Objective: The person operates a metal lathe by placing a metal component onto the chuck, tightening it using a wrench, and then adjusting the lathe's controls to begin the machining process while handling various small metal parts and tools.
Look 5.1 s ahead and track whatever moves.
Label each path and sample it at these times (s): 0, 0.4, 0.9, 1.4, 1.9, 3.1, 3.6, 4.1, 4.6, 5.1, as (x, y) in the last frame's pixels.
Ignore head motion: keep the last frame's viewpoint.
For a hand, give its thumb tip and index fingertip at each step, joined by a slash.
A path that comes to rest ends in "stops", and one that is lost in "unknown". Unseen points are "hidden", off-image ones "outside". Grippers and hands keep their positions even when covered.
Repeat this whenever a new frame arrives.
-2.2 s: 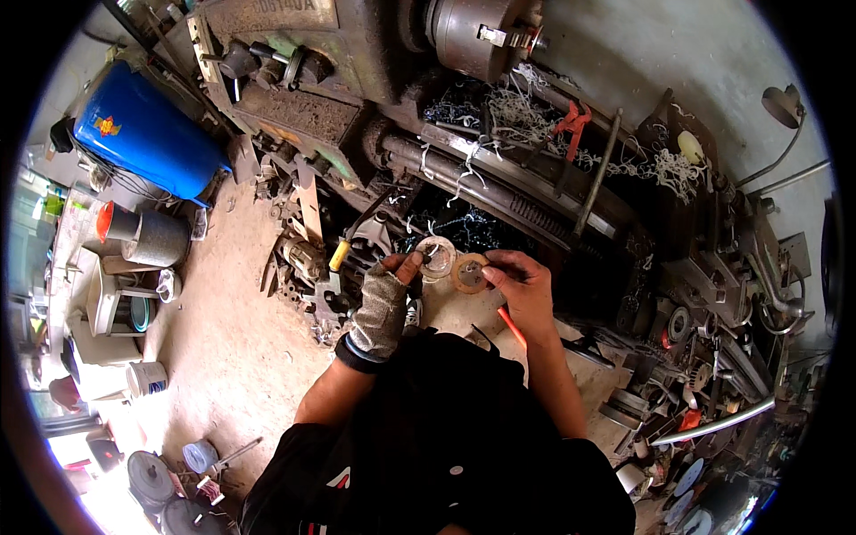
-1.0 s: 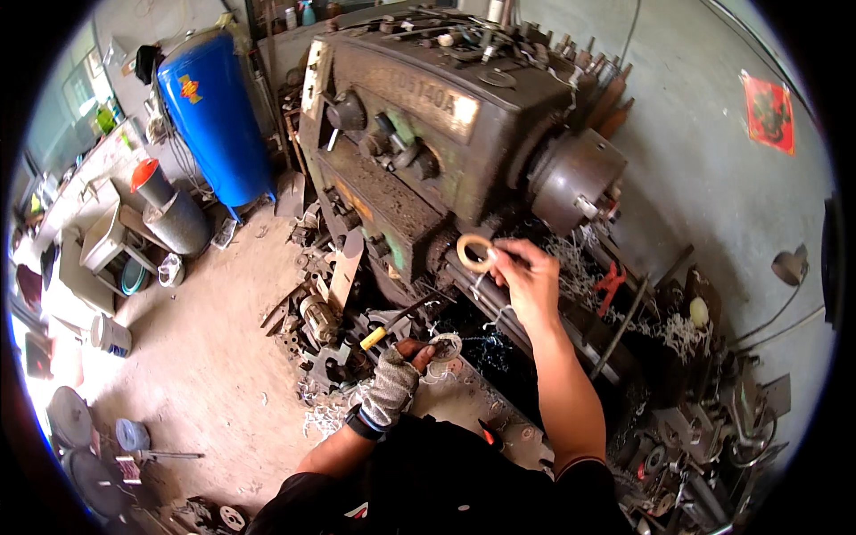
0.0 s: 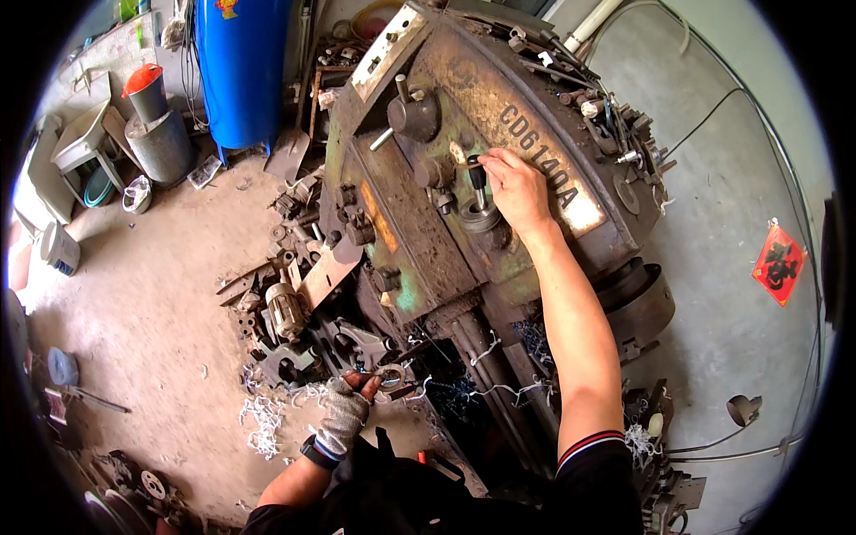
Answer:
brown flat washer: (476, 162) (481, 179) (487, 213) hidden hidden hidden hidden hidden hidden hidden
silver metal ring: (389, 377) (401, 376) (441, 358) (528, 405) (641, 365) (624, 334) (626, 331) (623, 330) (623, 330) (631, 337)
left hand: (377, 380)/(373, 384) (389, 377)/(385, 380) (425, 360)/(422, 362) (508, 399)/(506, 396) (536, 415)/(538, 411) (523, 418)/(517, 416) (515, 421)/(511, 417) (499, 420)/(493, 420) (507, 426)/(502, 422) (511, 436)/(506, 433)
right hand: (491, 167)/(484, 159) (496, 179)/(491, 171) (469, 345)/(466, 333) (540, 404)/(541, 395) (632, 374)/(636, 373) (617, 340)/(629, 332) (623, 336)/(630, 330) (623, 332)/(625, 328) (618, 335)/(626, 327) (621, 361)/(635, 358)

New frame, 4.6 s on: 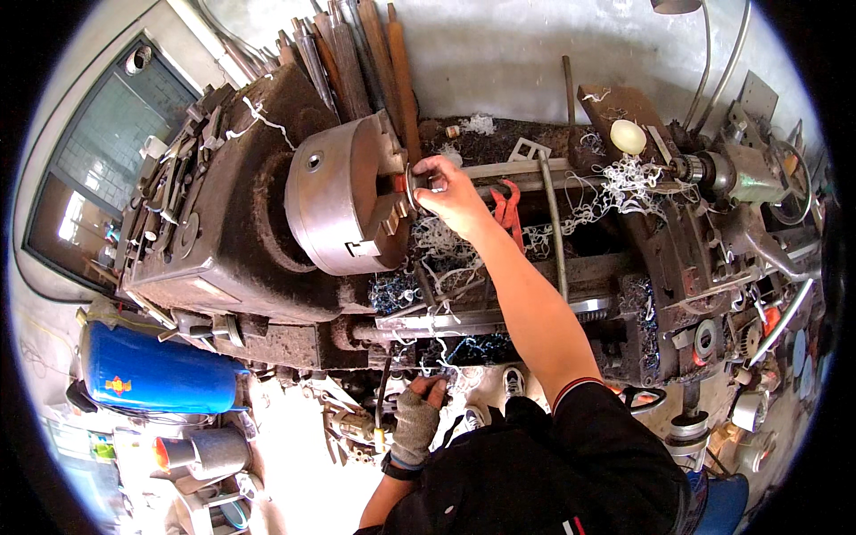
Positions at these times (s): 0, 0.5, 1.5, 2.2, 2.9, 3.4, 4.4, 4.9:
large reddish metal disc with hole: (706, 340) (706, 340) (707, 334) (595, 287) (442, 170) (419, 186) (404, 188) (417, 187)
left hand: (444, 383)/(444, 380) (461, 383)/(461, 381) (479, 390)/(478, 389) (453, 388)/(454, 384) (435, 388)/(435, 388) (439, 386)/(437, 385) (462, 382)/(462, 378) (498, 389)/(499, 388)
right hand: (415, 194)/(417, 173) (436, 216)/(451, 185) (697, 349)/(719, 314) (627, 307)/(581, 237) (439, 189)/(456, 159) (424, 210)/(435, 161) (420, 215)/(434, 165) (680, 343)/(688, 342)

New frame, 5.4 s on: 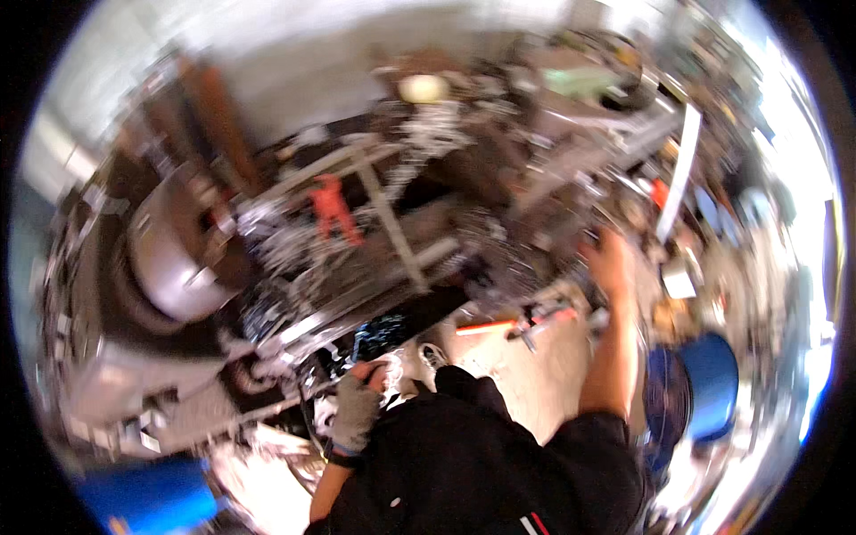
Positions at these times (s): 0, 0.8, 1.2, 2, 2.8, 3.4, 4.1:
red nut: (448, 228) (238, 208) (247, 204) (240, 205) (242, 205) (245, 205) (235, 209)
left hand: (385, 370)/(385, 367) (347, 406)/(347, 406) (350, 393)/(350, 392) (346, 390)/(345, 387) (346, 386)/(346, 385) (346, 380)/(346, 379) (344, 379)/(344, 377)
right hand: (582, 242)/(589, 230) (263, 215)/(247, 189) (254, 185)/(259, 178) (255, 185)/(258, 171) (259, 180)/(264, 174) (257, 187)/(271, 193) (252, 188)/(268, 205)

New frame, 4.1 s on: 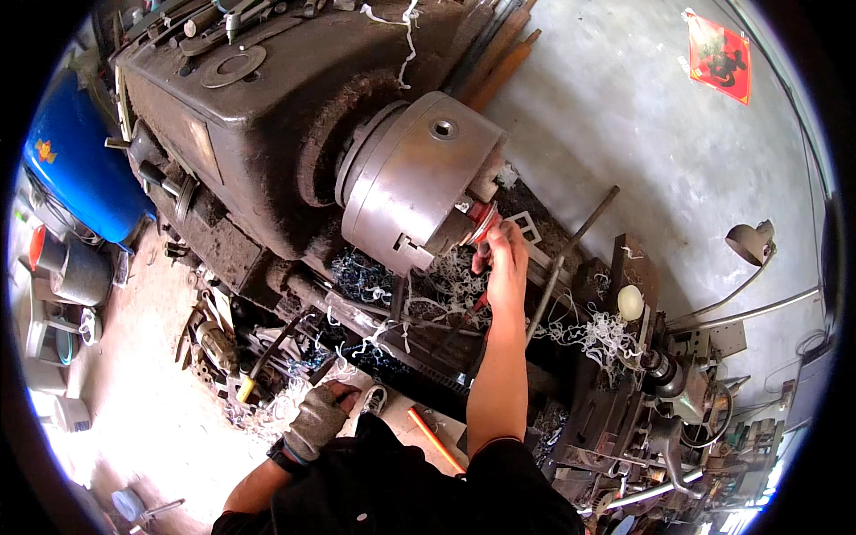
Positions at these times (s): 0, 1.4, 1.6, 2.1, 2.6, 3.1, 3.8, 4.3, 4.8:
red pipe wrench: (483, 301) (493, 292) (494, 293) (498, 347) (424, 382) (354, 362) (371, 368) (378, 366) (383, 373)
left hand: (358, 397)/(356, 392) (376, 404)/(376, 398) (368, 404)/(366, 399) (373, 384)/(387, 375) (362, 419)/(395, 414) (325, 398)/(329, 382) (328, 405)/(325, 373) (331, 397)/(332, 377) (339, 404)/(344, 386)
right hand: (506, 223)/(488, 240) (493, 300)/(513, 291) (496, 299)/(511, 290) (502, 352)/(528, 329) (414, 397)/(445, 373) (365, 389)/(383, 372) (314, 416)/(331, 399) (334, 420)/(345, 403) (340, 420)/(350, 408)

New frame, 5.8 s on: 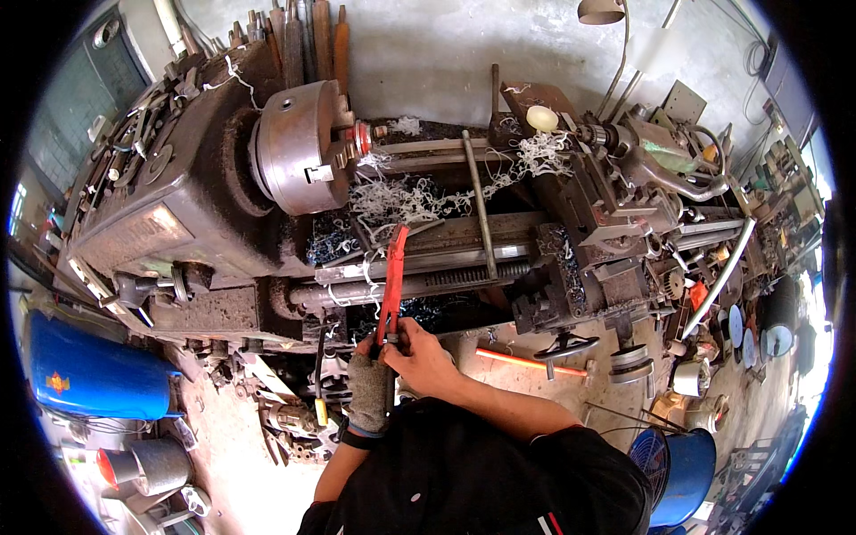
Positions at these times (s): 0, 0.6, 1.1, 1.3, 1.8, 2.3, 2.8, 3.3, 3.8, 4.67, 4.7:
red pipe wrench: (393, 288) (387, 282) (383, 277) (385, 277) (377, 265) (404, 250) (387, 202) stops
left hand: (385, 346)/(383, 334) (379, 339)/(379, 331) (374, 338)/(369, 326) (382, 333)/(382, 321) (371, 339)/(364, 324) (392, 312)/(387, 303) (392, 261)/(394, 260) (388, 257)/(392, 255) (383, 258)/(392, 255) (390, 255)/(396, 255) (391, 255)/(396, 255)
right hand: (387, 349)/(390, 333) (388, 337)/(396, 321) (406, 329)/(411, 304) (389, 335)/(402, 303) (393, 335)/(394, 349) (428, 290)/(426, 307) (399, 235)/(403, 249) (385, 245)/(394, 252) (383, 250)/(393, 259) (387, 255)/(398, 260) (388, 256)/(398, 261)

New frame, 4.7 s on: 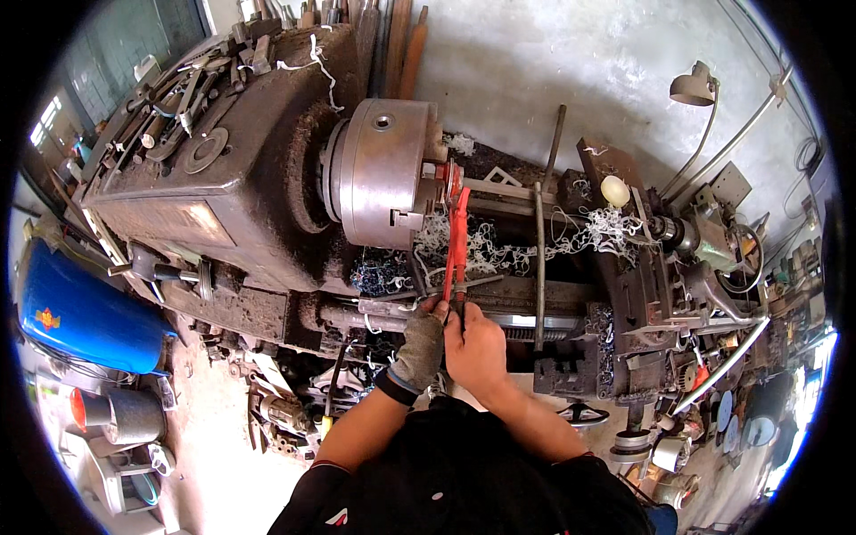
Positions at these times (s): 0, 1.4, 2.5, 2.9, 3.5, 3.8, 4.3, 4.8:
red nut: (456, 178) (453, 177) (453, 178) (452, 179) (435, 179) (448, 178) (430, 181) (430, 182)
red pipe wrench: (456, 250) (451, 239) (447, 213) (453, 242) (431, 243) (450, 235) (429, 247) (428, 245)
left hand: (444, 303)/(448, 303) (429, 290)/(445, 293) (429, 226)/(444, 231) (454, 269)/(457, 279) (445, 276)/(437, 269) (455, 259)/(461, 267) (430, 279)/(431, 272) (434, 282)/(430, 271)
right hand: (451, 316)/(459, 322) (444, 294)/(453, 304) (426, 238)/(438, 244) (440, 308)/(456, 295) (463, 291)/(463, 288) (468, 284)/(433, 308) (454, 278)/(430, 311) (446, 273)/(415, 299)

